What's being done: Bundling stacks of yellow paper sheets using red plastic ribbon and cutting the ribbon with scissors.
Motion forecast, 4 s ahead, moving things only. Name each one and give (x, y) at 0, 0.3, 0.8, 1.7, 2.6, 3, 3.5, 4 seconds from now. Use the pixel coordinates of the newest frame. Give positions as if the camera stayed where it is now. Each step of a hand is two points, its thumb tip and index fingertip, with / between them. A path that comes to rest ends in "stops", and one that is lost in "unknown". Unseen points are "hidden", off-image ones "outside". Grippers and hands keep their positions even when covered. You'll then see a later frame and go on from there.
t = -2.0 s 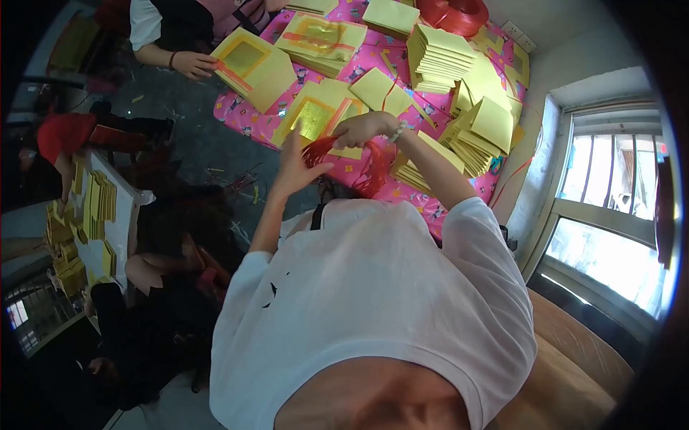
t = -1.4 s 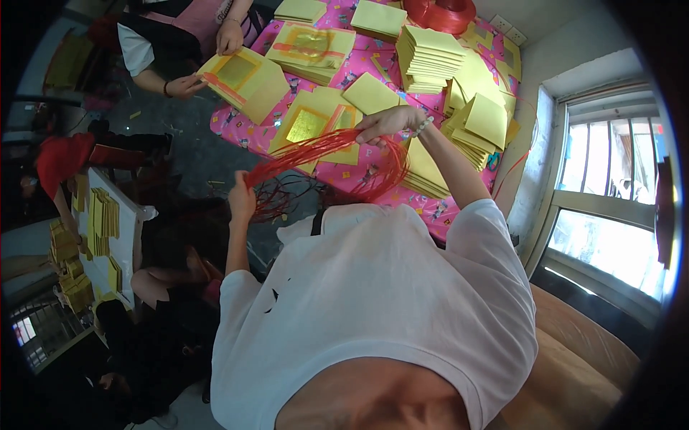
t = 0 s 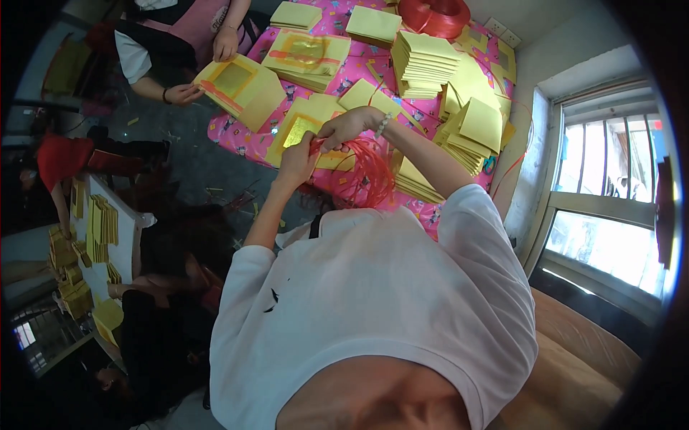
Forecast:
bunch of red plastic ribbon strands: (350, 153) (321, 133) (335, 142) (342, 103) (350, 115) (296, 123) (298, 172) (337, 165)
left hand: (314, 152)/(312, 138) (260, 174)/(259, 164) (341, 145)/(332, 119) (347, 115)/(349, 109) (359, 122)/(365, 131) (283, 90)/(299, 92) (212, 191)/(217, 195) (320, 167)/(301, 138)
right hand: (320, 153)/(327, 153) (342, 132)/(351, 134) (335, 148)/(338, 146) (363, 51)/(357, 53) (366, 49)/(358, 51) (323, 150)/(314, 173) (343, 145)/(358, 160) (306, 153)/(327, 162)

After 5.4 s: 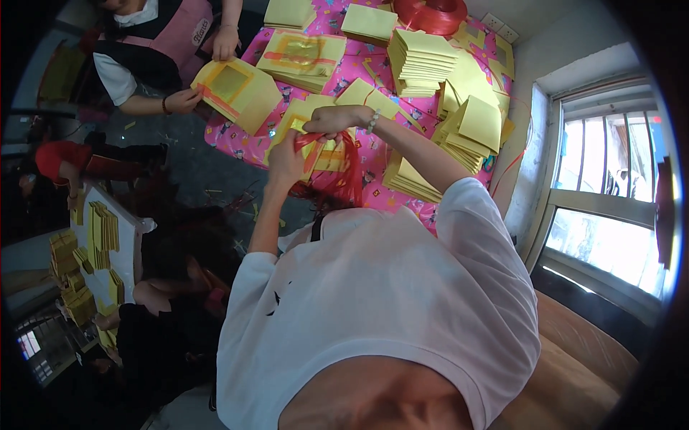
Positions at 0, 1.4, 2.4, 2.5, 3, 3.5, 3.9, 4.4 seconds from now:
bunch of red plastic ribbon strands: (336, 150) (324, 140) (324, 140) (328, 147) (333, 121) (340, 128) (338, 134) (332, 132)
teal-handled scissors: (488, 163) (488, 163) (488, 163) (488, 163) (488, 159) (487, 155) (497, 153) (501, 119)
left hand: (300, 148)/(297, 132) (325, 140)/(321, 133) (346, 142)/(342, 122) (352, 138)/(351, 131) (343, 123)/(347, 128) (349, 130)/(354, 134) (350, 130)/(353, 135) (341, 126)/(346, 134)
right hand: (305, 128)/(328, 137) (327, 141)/(354, 141) (343, 136)/(352, 134) (346, 134)/(352, 132) (513, 123)/(515, 123) (480, 155)/(491, 160) (492, 158)/(491, 164) (513, 125)/(489, 127)

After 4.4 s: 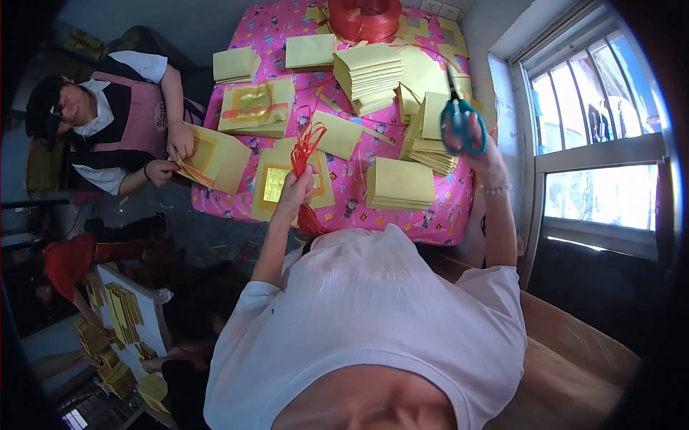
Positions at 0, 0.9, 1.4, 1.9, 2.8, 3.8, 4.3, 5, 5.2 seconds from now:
bunch of red plastic ribbon strands: (301, 175) (296, 174) (293, 175) (295, 180) (300, 189) (302, 191) (305, 192) (303, 191) (294, 193)
teal-handled scissors: (459, 113) (330, 140) (335, 140) (346, 169) (340, 162) (354, 161) (350, 149) (345, 168) (354, 174)
left hand: (308, 167)/(316, 173) (302, 171)/(309, 179) (298, 167)/(307, 176) (294, 165)/(307, 176) (307, 180)/(316, 190) (309, 191)/(306, 183) (312, 194)/(306, 187) (312, 189)/(313, 187) (294, 184)/(308, 191)
right hand: (471, 116)/(448, 126) (328, 133)/(333, 153) (335, 136)/(339, 155) (354, 168)/(342, 187) (346, 158)/(339, 182) (374, 146)/(355, 188) (361, 138)/(353, 170) (360, 154)/(344, 189) (371, 161)/(348, 199)

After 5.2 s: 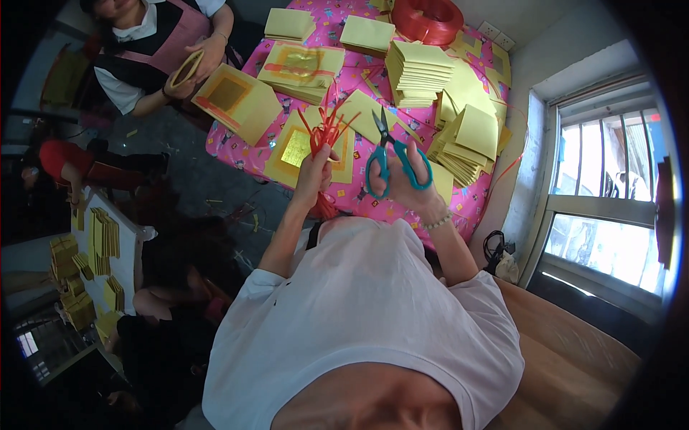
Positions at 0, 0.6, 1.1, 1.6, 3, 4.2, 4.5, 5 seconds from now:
teal-handled scissors: (391, 150) (359, 173) (354, 175) (350, 178) (351, 172) (347, 181) (352, 173) (355, 166)
left hand: (324, 147)/(335, 158) (326, 148)/(338, 166) (322, 152)/(336, 170) (314, 151)/(333, 171) (328, 148)/(331, 145) (320, 149)/(328, 160) (328, 157)/(332, 152) (327, 157)/(332, 164)
right hand: (412, 143)/(379, 173) (377, 162)/(350, 195) (367, 171)/(345, 194) (369, 175)/(342, 198) (349, 172)/(345, 188) (354, 177)/(345, 200) (358, 170)/(348, 193) (365, 161)/(355, 184)

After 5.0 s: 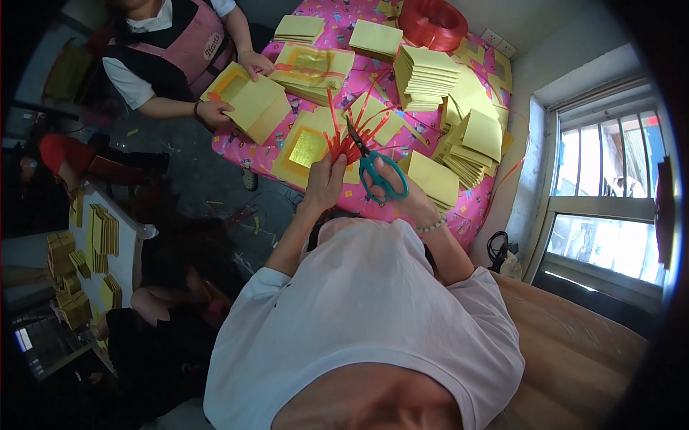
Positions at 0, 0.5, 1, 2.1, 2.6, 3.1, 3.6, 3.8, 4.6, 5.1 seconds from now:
bunch of red plastic ribbon strands: (338, 154) (333, 160) (336, 167) (323, 160) (323, 156) (326, 155) (330, 154) (329, 156) (311, 154) (282, 166)
teal-handled scissors: (370, 162) (383, 159) (383, 155) (395, 163) (407, 183) (360, 175) (361, 171) (361, 170) (355, 187) (339, 195)
left hand: (341, 155)/(345, 162) (330, 156)/(342, 171) (334, 163)/(340, 176) (315, 152)/(336, 159) (321, 148)/(330, 146) (326, 149)/(338, 154) (330, 151)/(340, 160) (329, 151)/(337, 162) (295, 134)/(323, 140) (180, 81)/(241, 75)
right hand: (381, 158)/(370, 181) (399, 152)/(379, 181) (398, 147)/(377, 171) (418, 163)/(391, 187) (439, 181)/(396, 202) (378, 171)/(361, 199) (379, 164)/(358, 191) (377, 160)/(360, 187) (330, 215)/(338, 168) (328, 223)/(319, 189)

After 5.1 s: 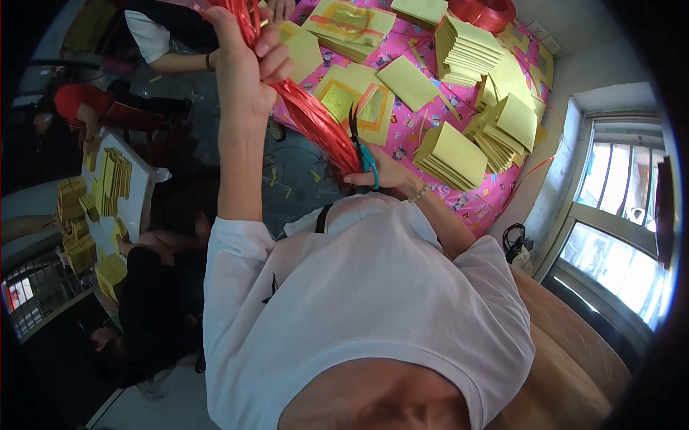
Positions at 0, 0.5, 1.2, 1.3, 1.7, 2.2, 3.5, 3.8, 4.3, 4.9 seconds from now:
bunch of red plastic ribbon strands: (307, 113) (267, 123) (339, 119) (357, 114) (354, 134) (339, 168) (344, 160) (330, 140) (311, 158) (315, 168)
teal-handled scissors: (363, 153) (400, 136) (378, 103) (371, 101) (337, 102) (403, 96) (364, 139) (386, 119) (334, 106) (337, 119)
left hand: (205, 14)/(272, 13) (80, 119)/(119, 88) (250, 165)/(254, 172) (283, 153)/(270, 160) (387, 149)/(384, 158) (330, 123)/(326, 146) (264, 193)/(265, 193) (233, 172)/(229, 174) (216, 133)/(227, 128) (235, 130)/(247, 126)
right hand: (348, 180)/(343, 144) (393, 164)/(387, 140) (370, 122)/(379, 124) (362, 119)/(369, 120) (330, 118)/(338, 118) (389, 90)/(388, 96) (378, 155)/(374, 143) (392, 141)/(395, 125) (344, 127)/(350, 93) (328, 157)/(328, 112)

